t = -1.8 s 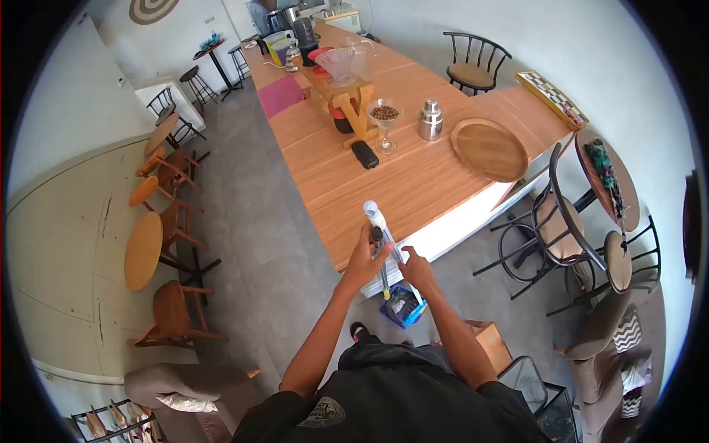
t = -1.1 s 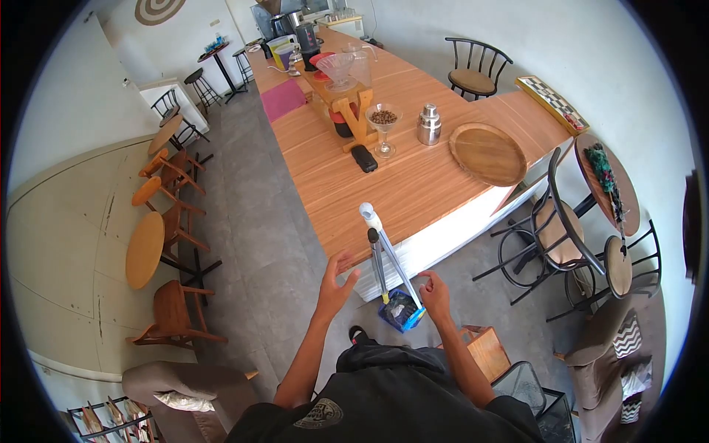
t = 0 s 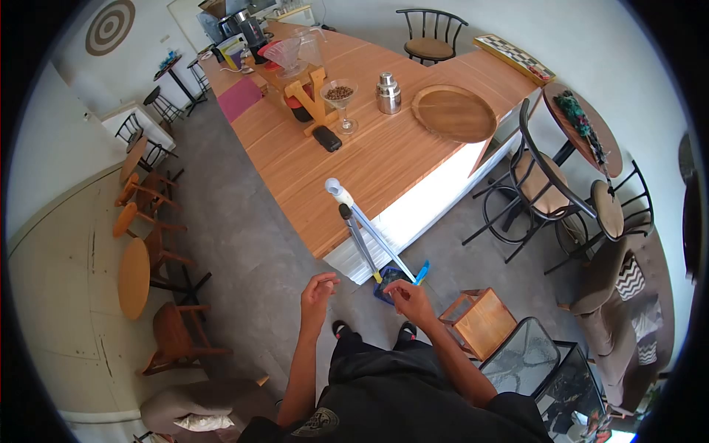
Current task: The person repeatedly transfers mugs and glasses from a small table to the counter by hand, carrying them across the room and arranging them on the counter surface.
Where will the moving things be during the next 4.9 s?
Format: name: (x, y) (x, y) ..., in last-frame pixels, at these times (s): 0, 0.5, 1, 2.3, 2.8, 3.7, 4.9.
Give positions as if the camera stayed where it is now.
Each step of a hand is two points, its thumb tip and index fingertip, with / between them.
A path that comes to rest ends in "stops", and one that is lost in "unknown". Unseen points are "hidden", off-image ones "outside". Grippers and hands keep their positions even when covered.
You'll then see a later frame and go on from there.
left hand: (329, 283)/(333, 275) (250, 275)/(257, 271) (214, 220)/(221, 219) (176, 124)/(180, 124) (183, 101)/(183, 101) (189, 77)/(189, 76) (194, 54)/(194, 54)
right hand: (393, 292)/(386, 292) (293, 282)/(288, 282) (261, 222)/(258, 223) (197, 127)/(197, 127) (199, 101)/(200, 101) (194, 81)/(195, 81) (196, 60)/(196, 60)

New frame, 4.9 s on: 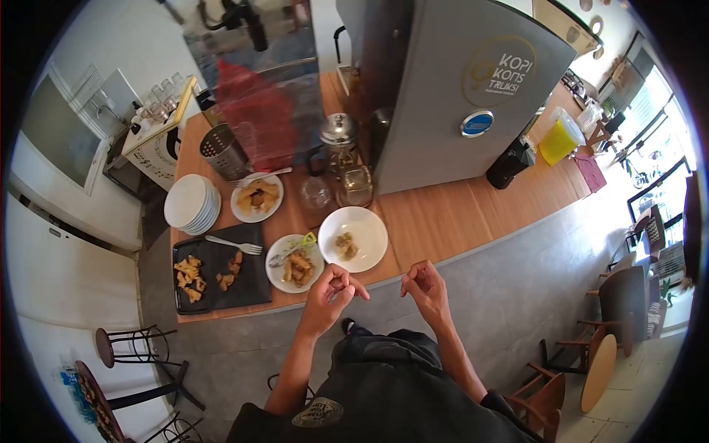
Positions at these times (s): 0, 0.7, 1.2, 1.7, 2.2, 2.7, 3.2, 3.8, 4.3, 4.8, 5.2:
left hand: (355, 286)/(345, 286) (219, 336)/(213, 332) (132, 284)/(130, 281) (113, 284)/(111, 282) (113, 233)/(114, 232) (123, 167)/(123, 168) (144, 126)/(143, 128) (157, 117)/(156, 108) stops
right hand: (404, 277)/(410, 276) (303, 350)/(310, 349) (163, 314)/(167, 314) (134, 310)/(136, 310) (131, 252)/(132, 253) (136, 179)/(137, 179) (158, 124)/(160, 124) (162, 111)/(165, 109) (165, 108)/(174, 97) stops

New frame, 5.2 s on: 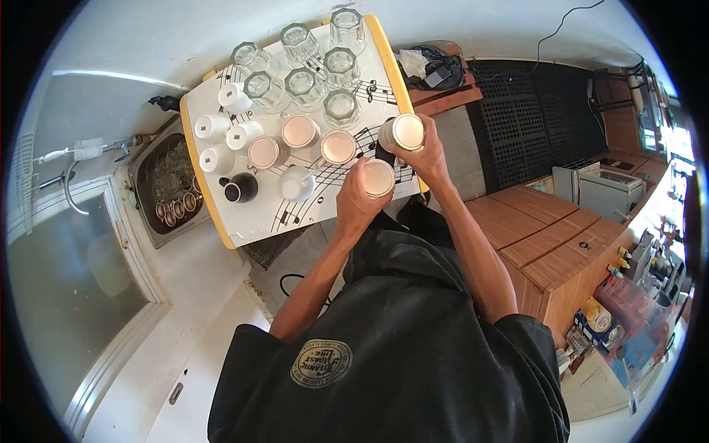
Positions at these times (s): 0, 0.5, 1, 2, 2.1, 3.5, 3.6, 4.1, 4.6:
pinkish-beige ceramic mug: (376, 178) (371, 167) (393, 157) (602, 147) (616, 150) (653, 129) (655, 130) (660, 126) (662, 129)
pinkish-beige ceramic mug: (403, 133) (425, 145) (442, 152) (607, 172) (618, 176) (654, 148) (656, 148) (660, 145) (665, 146)
left hand: (391, 188)/(366, 158) (392, 177)/(354, 144) (414, 171)/(385, 134) (599, 161)/(599, 134) (613, 165)/(614, 138) (652, 139)/(650, 125) (654, 140)/(652, 125) (659, 133)/(657, 123) (661, 135)/(659, 127)
right hand: (391, 147)/(414, 116) (410, 159)/(438, 127) (424, 164)/(454, 136) (597, 166)/(611, 169) (609, 168)/(621, 175) (649, 141)/(655, 151) (651, 141)/(656, 151) (657, 140)/(660, 150) (662, 141)/(664, 151)

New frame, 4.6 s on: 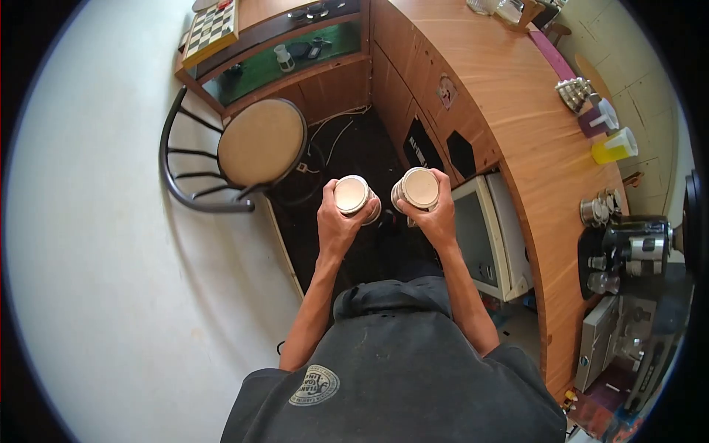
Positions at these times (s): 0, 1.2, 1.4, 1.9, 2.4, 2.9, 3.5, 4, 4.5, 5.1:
pinkish-beige ceramic mug: (354, 197) outside outside outside outside outside outside outside hidden hidden
pinkish-beige ceramic mug: (417, 190) outside outside outside outside outside outside outside hidden hidden
left hand: (377, 201)/(343, 180) outside outside outside outside outside outside (430, 14)/(435, 18) (541, 179)/(543, 187) (525, 380)/(520, 384)
right hand: (400, 200)/(427, 171) outside outside outside outside outside outside (476, 61)/(475, 63) (516, 311)/(520, 299) (447, 431)/(457, 423)

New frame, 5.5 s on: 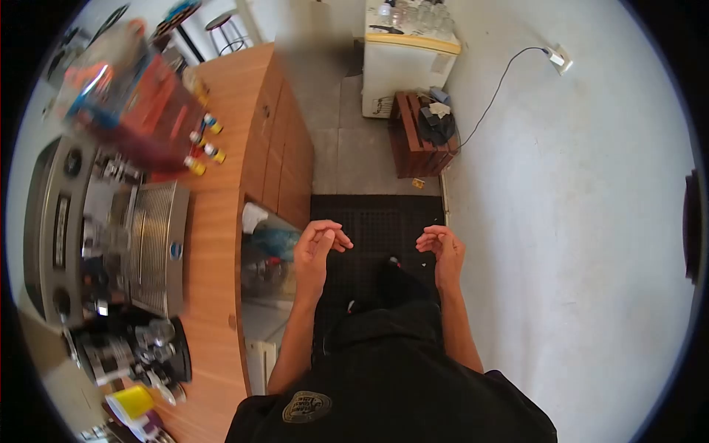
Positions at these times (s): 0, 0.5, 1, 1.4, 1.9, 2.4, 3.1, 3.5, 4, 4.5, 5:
pinkish-beige ceramic mug: hidden hidden (403, 11) (403, 11) (403, 11) (403, 11) (404, 15) (402, 14) (400, 4) outside outside
left hand: (331, 231)/(339, 226) (371, 87)/(377, 90) (363, 33)/(368, 36) (355, 9)/(359, 11) outside (399, 14)/(409, 10) (398, 16)/(412, 13) (395, 16)/(409, 14) (395, 5)/(409, 2) (390, 0)/outside outside
right hand: (441, 233)/(426, 230) (446, 101)/(434, 101) (417, 61)/(407, 60) (392, 30)/(384, 30) (387, 12)/(387, 10) (386, 15)/(396, 9) (387, 16)/(399, 11) (385, 17)/(402, 15) (385, 13)/(399, 12) (387, 8)/(400, 10) (387, 7)/(399, 9)

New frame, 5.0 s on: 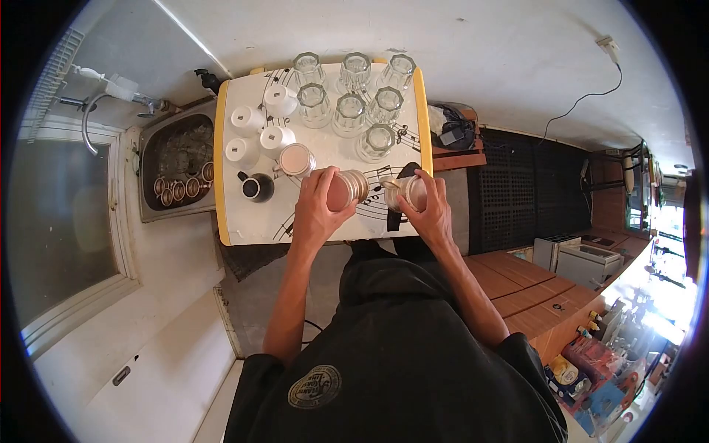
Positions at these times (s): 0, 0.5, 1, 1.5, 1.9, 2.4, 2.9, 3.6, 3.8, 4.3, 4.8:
pinkish-beige ceramic mug: (346, 189) (362, 194) (373, 199) (372, 208) (371, 212) (377, 211) (389, 211) (384, 207) (380, 208) (387, 209) (433, 202)
pinkish-beige ceramic mug: (408, 194) (416, 198) (421, 194) (413, 189) (408, 190) (413, 190) (425, 191) (425, 183) (422, 185) (427, 192) (470, 186)
left hand: (352, 202)/(336, 167) (367, 209)/(364, 175) (377, 212)/(375, 176) (381, 223)/(373, 188) (380, 227)/(371, 193) (386, 226)/(376, 188) (400, 224)/(390, 185) (395, 217)/(370, 188) (393, 219)/(369, 188) (397, 216)/(379, 192) (443, 209)/(428, 188)
right hand: (400, 198)/(419, 170) (409, 202)/(431, 176) (415, 199)/(434, 171) (405, 198)/(420, 165) (400, 198)/(413, 166) (405, 199)/(419, 167) (418, 199)/(433, 167) (416, 191)/(434, 160) (412, 195)/(430, 165) (418, 198)/(437, 171) (464, 193)/(476, 168)

